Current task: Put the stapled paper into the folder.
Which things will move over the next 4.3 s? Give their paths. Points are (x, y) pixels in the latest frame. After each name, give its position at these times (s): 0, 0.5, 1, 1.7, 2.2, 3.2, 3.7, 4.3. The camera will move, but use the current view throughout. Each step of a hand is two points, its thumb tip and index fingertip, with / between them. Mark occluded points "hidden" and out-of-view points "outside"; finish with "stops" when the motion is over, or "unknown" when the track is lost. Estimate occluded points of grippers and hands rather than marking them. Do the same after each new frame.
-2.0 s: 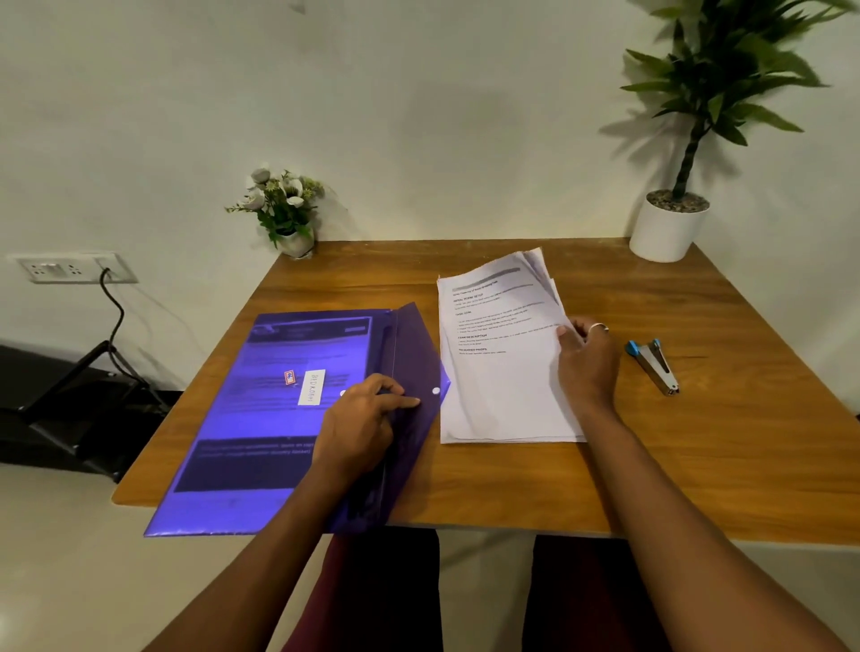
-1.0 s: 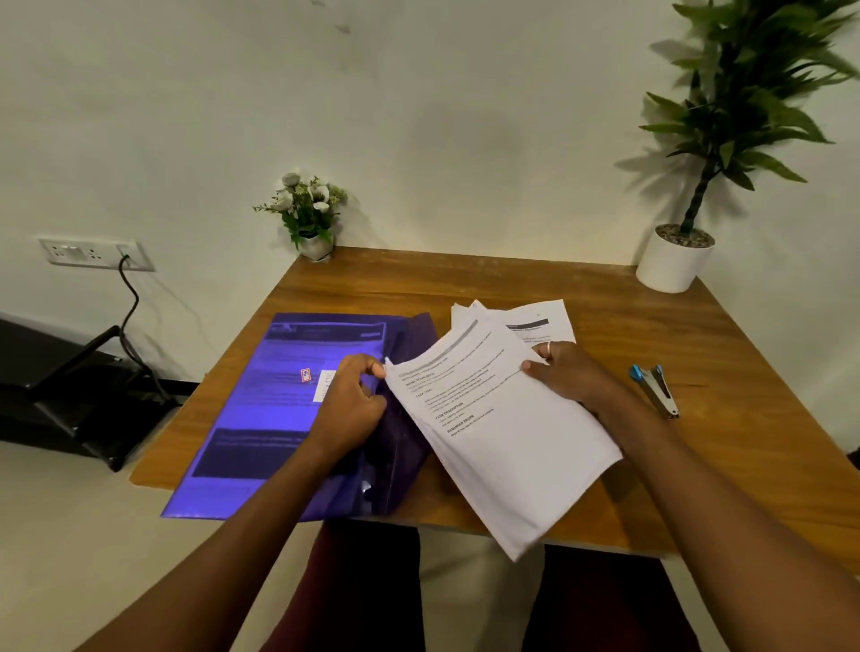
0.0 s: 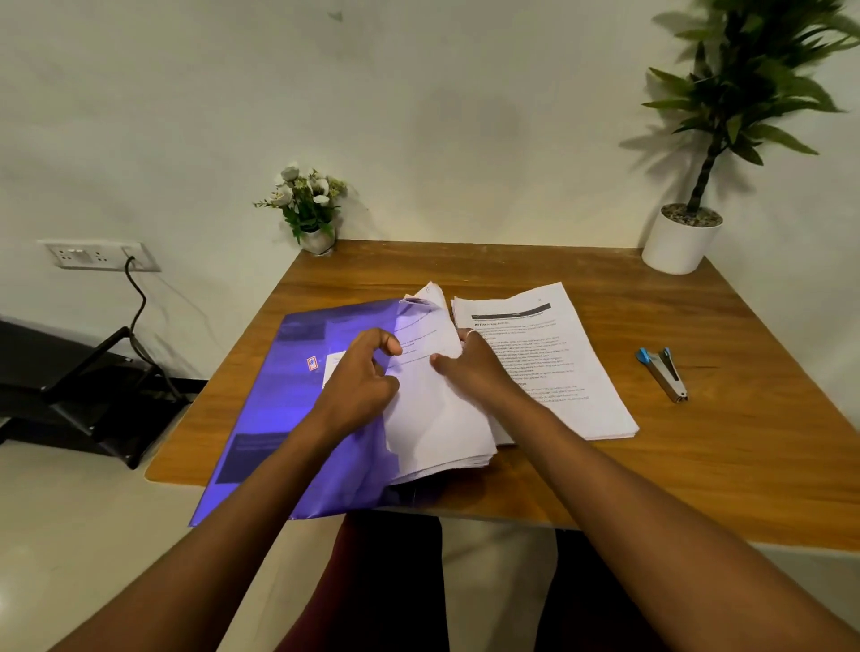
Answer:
purple plastic folder: (306, 406) (304, 396) (330, 395) (332, 407) (340, 407) (318, 403) stops
stapled printed papers: (427, 393) (409, 383) (355, 396) hidden hidden hidden hidden hidden
stapled printed papers: (544, 366) (544, 366) (544, 366) (533, 366) (540, 364) (509, 402) (510, 379) (519, 418)
left hand: (382, 379)/(395, 357) (365, 369)/(374, 345) (388, 379)/(409, 358) (395, 405)/(407, 387) (417, 406)/(449, 404) (372, 381)/(383, 350) (399, 415)/(437, 409) (381, 384)/(403, 368)
right hand: (431, 355)/(451, 334) (436, 376)/(451, 317) (396, 383)/(384, 365) (530, 339)/(566, 320) (553, 348)/(587, 330) (531, 382)/(533, 372) (539, 357)/(536, 348) (530, 382)/(527, 374)

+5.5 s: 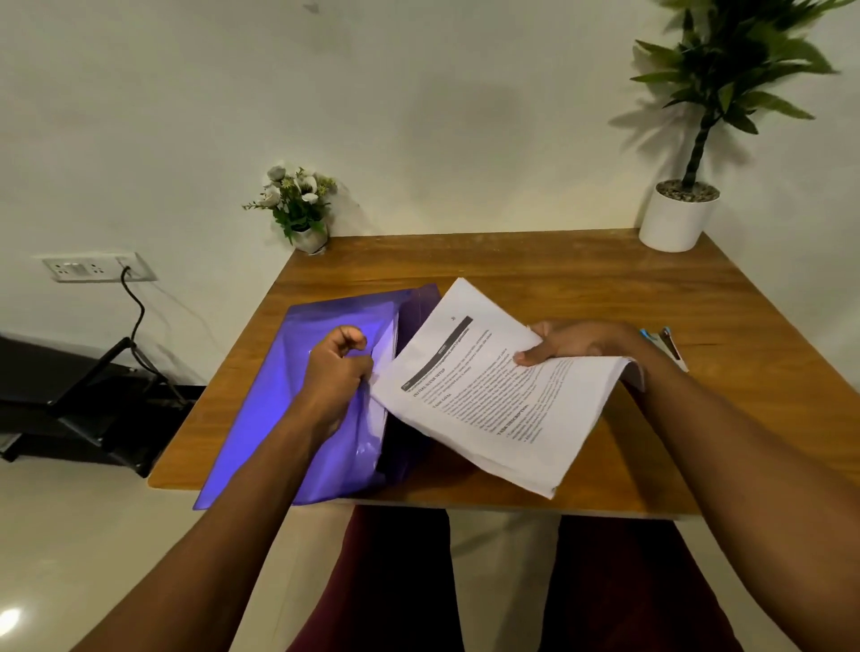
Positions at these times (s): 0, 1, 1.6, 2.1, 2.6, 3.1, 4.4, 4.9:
purple plastic folder: (317, 394) (335, 397) (359, 384) (370, 389) (391, 398) (449, 395) stops
stapled printed papers: (494, 390) (436, 376) (367, 384) (381, 387) hidden hidden hidden hidden
left hand: (359, 374)/(363, 349) (390, 372)/(405, 345) (403, 368)/(411, 345) (419, 369)/(420, 350) (411, 398)/(397, 360) (487, 392)/(457, 353) (462, 389)/(458, 355) (466, 387)/(460, 355)
right hand: (517, 370)/(506, 361) (454, 339)/(463, 329) (408, 358)/(390, 376) (402, 359)/(398, 375) (495, 375)/(537, 357) (511, 348)/(510, 346) (479, 370)/(483, 368) (495, 380)/(488, 371)

